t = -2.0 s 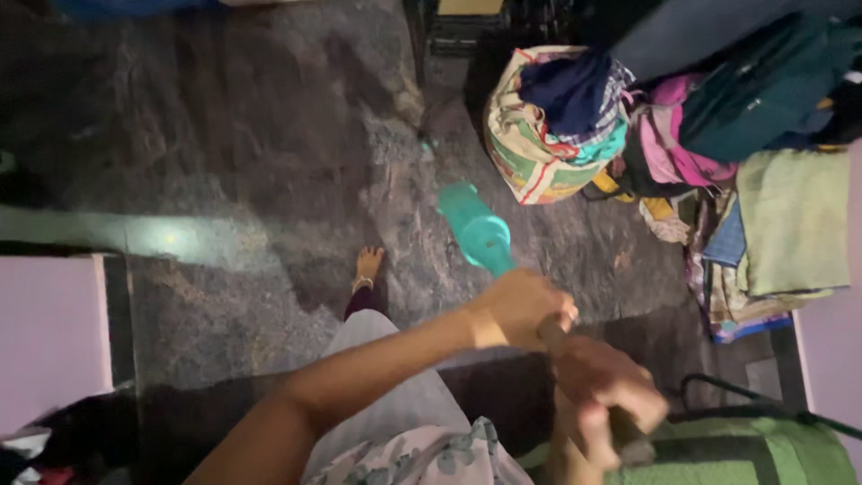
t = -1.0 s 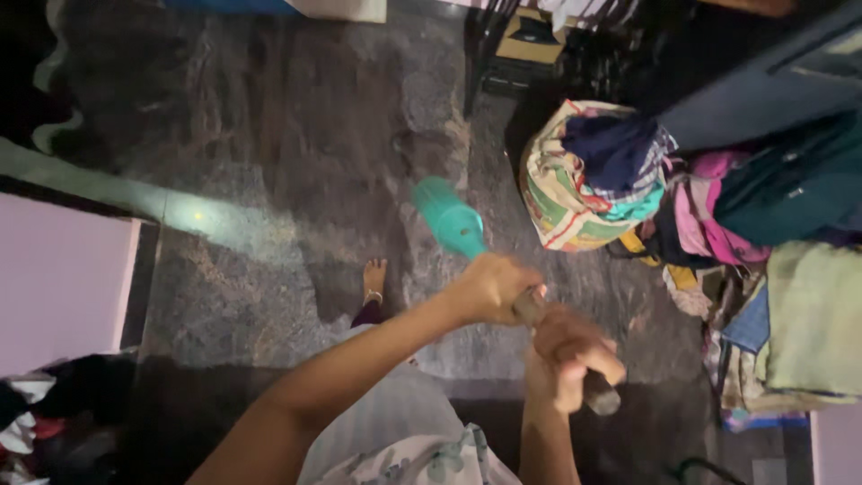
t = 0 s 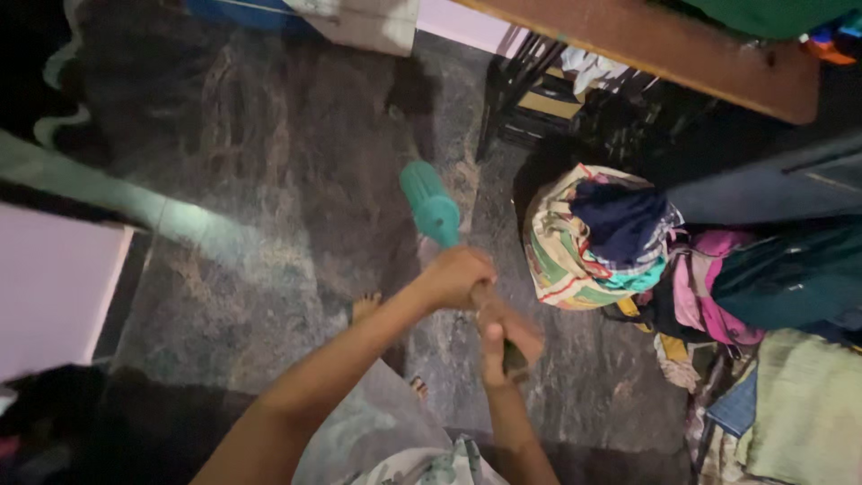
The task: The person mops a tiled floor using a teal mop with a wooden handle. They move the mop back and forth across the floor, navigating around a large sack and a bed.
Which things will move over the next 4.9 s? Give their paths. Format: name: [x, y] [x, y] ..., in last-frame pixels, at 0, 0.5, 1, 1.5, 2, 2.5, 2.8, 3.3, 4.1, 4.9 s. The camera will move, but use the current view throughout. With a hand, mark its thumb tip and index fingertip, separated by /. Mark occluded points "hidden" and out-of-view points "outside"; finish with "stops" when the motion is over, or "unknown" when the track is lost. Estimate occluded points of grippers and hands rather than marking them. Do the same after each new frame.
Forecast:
teal mop with wooden handle: [434, 212] [494, 414] [453, 337] [344, 136] [331, 163] [440, 370] [427, 402] [317, 289] [181, 133] [320, 246]
left hand: [485, 297]/[484, 285] outside [547, 412]/[551, 394] [429, 197]/[423, 190] [415, 219]/[409, 211] [567, 430]/[559, 410] [544, 434]/[535, 421] [439, 310]/[421, 317] [298, 181]/[291, 172] [452, 266]/[433, 275]
right hand: [490, 324]/[485, 321] outside outside [436, 198]/[428, 204] [410, 226]/[407, 227] outside outside [456, 386]/[454, 386] [266, 174]/[269, 186] [462, 307]/[464, 313]

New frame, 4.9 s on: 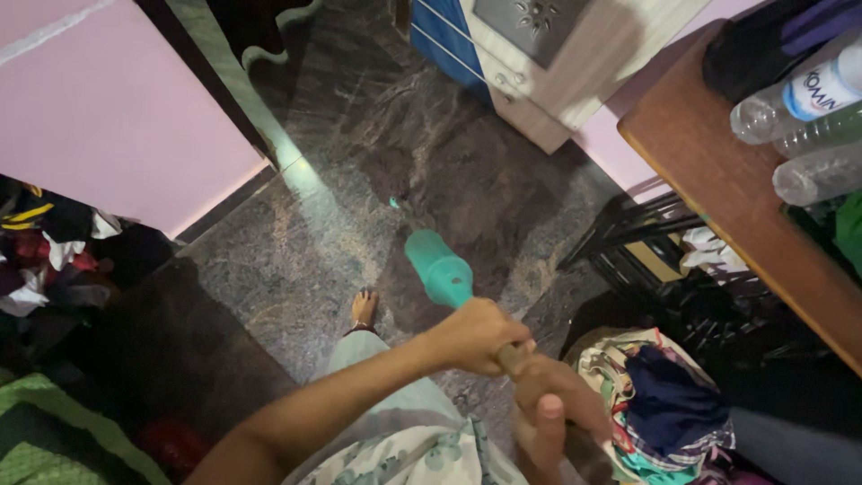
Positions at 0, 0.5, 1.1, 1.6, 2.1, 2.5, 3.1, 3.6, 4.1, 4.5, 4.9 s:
teal mop with wooden handle: [444, 275] [398, 138] outside [359, 98] [358, 192] [326, 147] [208, 8] [249, 88] [317, 256] [327, 250] [232, 124]
left hand: [531, 353]/[508, 350] [469, 217]/[454, 216] [386, 44]/[375, 49] [438, 165]/[426, 166] [456, 250]/[439, 254] [418, 202]/[404, 207] [288, 65]/[275, 74] [335, 150]/[321, 158] [426, 321]/[411, 324] [434, 319]/[419, 319] [325, 196]/[309, 201]
right hand: [543, 395]/[538, 401] [443, 201]/[450, 223] [335, 6]/[344, 27] [422, 137]/[418, 148] [460, 251]/[455, 281] [408, 194]/[408, 221] [234, 30]/[243, 52] [285, 130]/[296, 153] [410, 370]/[411, 394] [449, 369]/[446, 374] [257, 188]/[273, 213]

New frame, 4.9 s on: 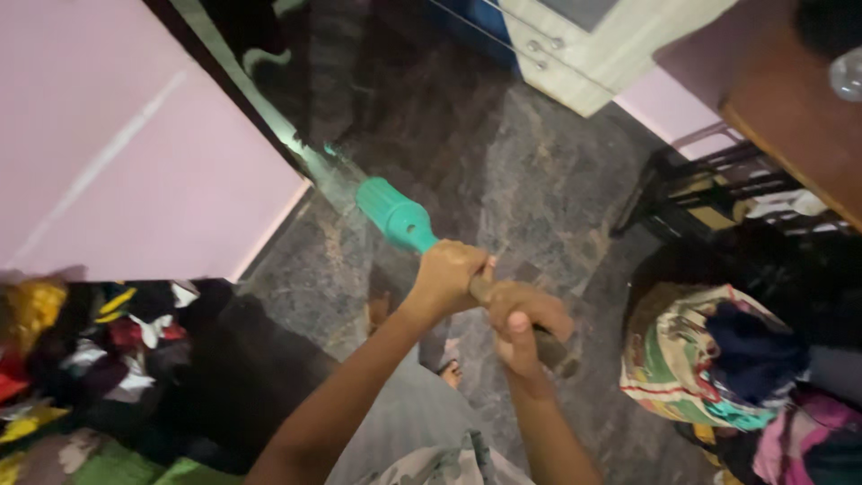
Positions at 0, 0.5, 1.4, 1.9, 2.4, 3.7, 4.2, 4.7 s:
teal mop with wooden handle: [403, 220] [321, 172] outside [505, 443] [390, 250] outside [477, 368] [463, 151]
left hand: [492, 267]/[475, 275] [399, 218]/[384, 230] outside outside [471, 308]/[464, 297] outside [519, 411]/[490, 416] [494, 202]/[476, 207]
right hand: [514, 319]/[510, 328] [378, 260]/[385, 271] outside outside [503, 334]/[493, 346] outside outside [449, 225]/[457, 244]

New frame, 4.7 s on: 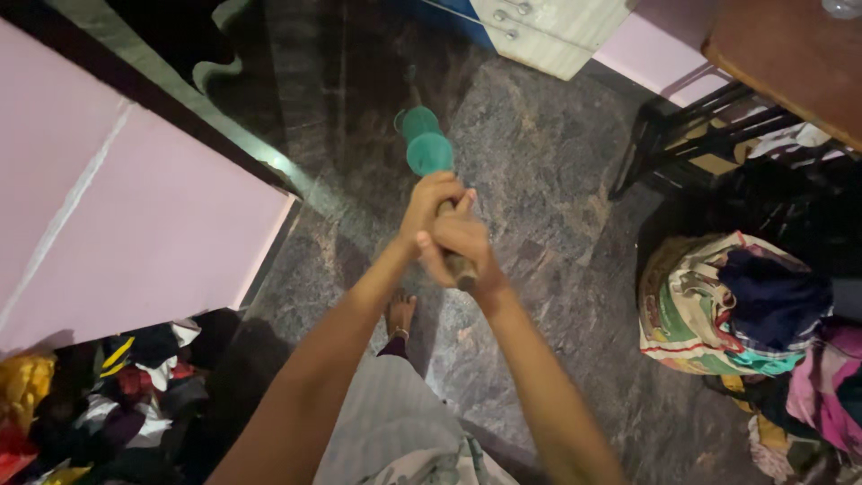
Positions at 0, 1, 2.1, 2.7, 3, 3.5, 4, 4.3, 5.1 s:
teal mop with wooden handle: [428, 150] outside [562, 112] [561, 306] outside outside [605, 247] [662, 152] [497, 407]
left hand: [473, 196]/[455, 205] outside [563, 178]/[556, 166] [554, 373]/[585, 371] outside outside [586, 325]/[566, 312] [621, 210]/[627, 216] outside
right hand: [424, 234]/[436, 252] outside [537, 173]/[543, 201] [614, 471]/outside outside outside [555, 313]/[557, 343] [607, 192]/[614, 215] outside

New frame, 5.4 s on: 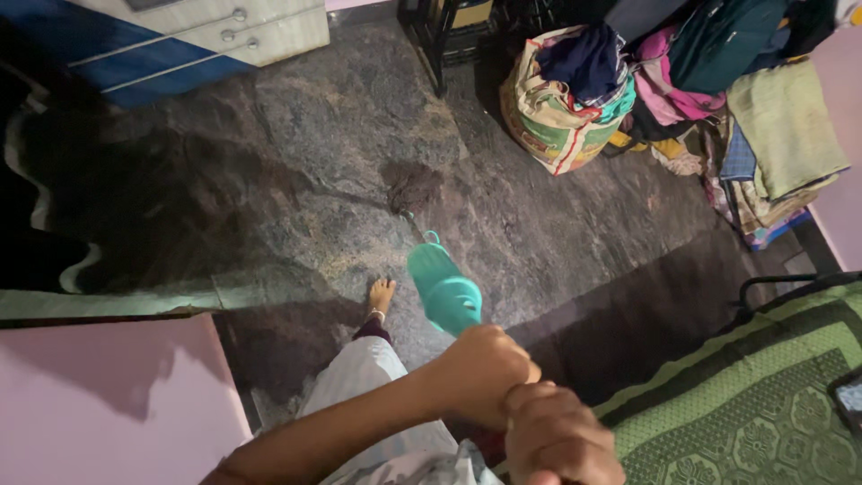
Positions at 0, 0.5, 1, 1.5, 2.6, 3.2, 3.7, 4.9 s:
teal mop with wooden handle: [450, 298] [425, 139] [403, 70] [450, 220] [475, 175] [501, 105] [453, 305] [536, 193]
left hand: [540, 403]/[508, 392] [493, 224]/[479, 225] [445, 148]/[430, 150] [511, 317]/[477, 315] [494, 269]/[483, 264] [517, 184]/[499, 185] [469, 445]/[446, 428] [525, 277]/[509, 272]
right hand: [540, 482]/[541, 461] [469, 212]/[479, 235] [415, 134]/[425, 148] [476, 329]/[476, 345] [471, 249]/[470, 261] [483, 159]/[483, 173] [412, 448]/[414, 468] [505, 245]/[497, 264]

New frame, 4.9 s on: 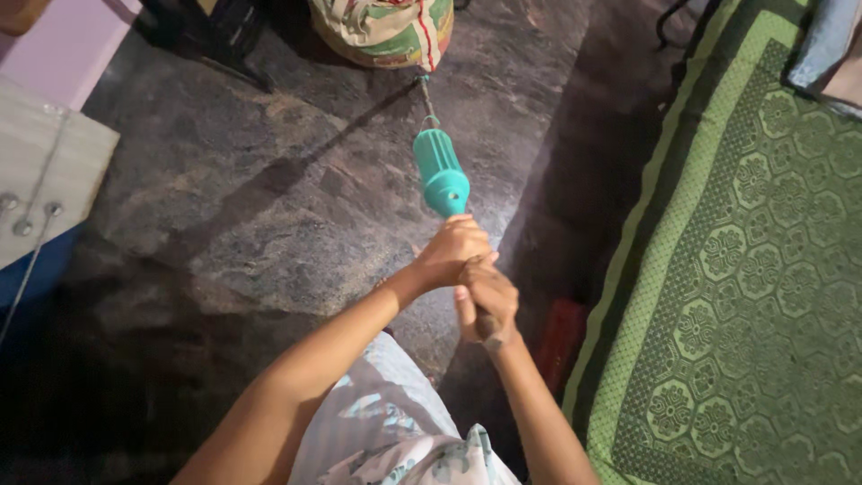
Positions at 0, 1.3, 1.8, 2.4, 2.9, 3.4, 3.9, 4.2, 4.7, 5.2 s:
teal mop with wooden handle: [444, 185] [512, 362] [506, 107] [543, 84] [596, 236] [617, 177] outside outside [662, 116] [701, 226]
left hand: [495, 257]/[478, 260] [542, 417]/[504, 413] [521, 175]/[498, 170] [554, 163]/[531, 158] [621, 304]/[578, 306] [627, 248]/[591, 254] [608, 59]/[585, 59] [621, 47]/[601, 48] [676, 221]/[640, 219] [702, 348]/[678, 329]
right hand: [462, 280]/[469, 299] outside [466, 186]/[482, 207] [518, 146]/[527, 166] [587, 337]/[612, 363] [625, 269]/[634, 295] [562, 64]/[579, 78] [588, 37]/[603, 51] [697, 194]/[691, 206] [813, 364]/[773, 373]

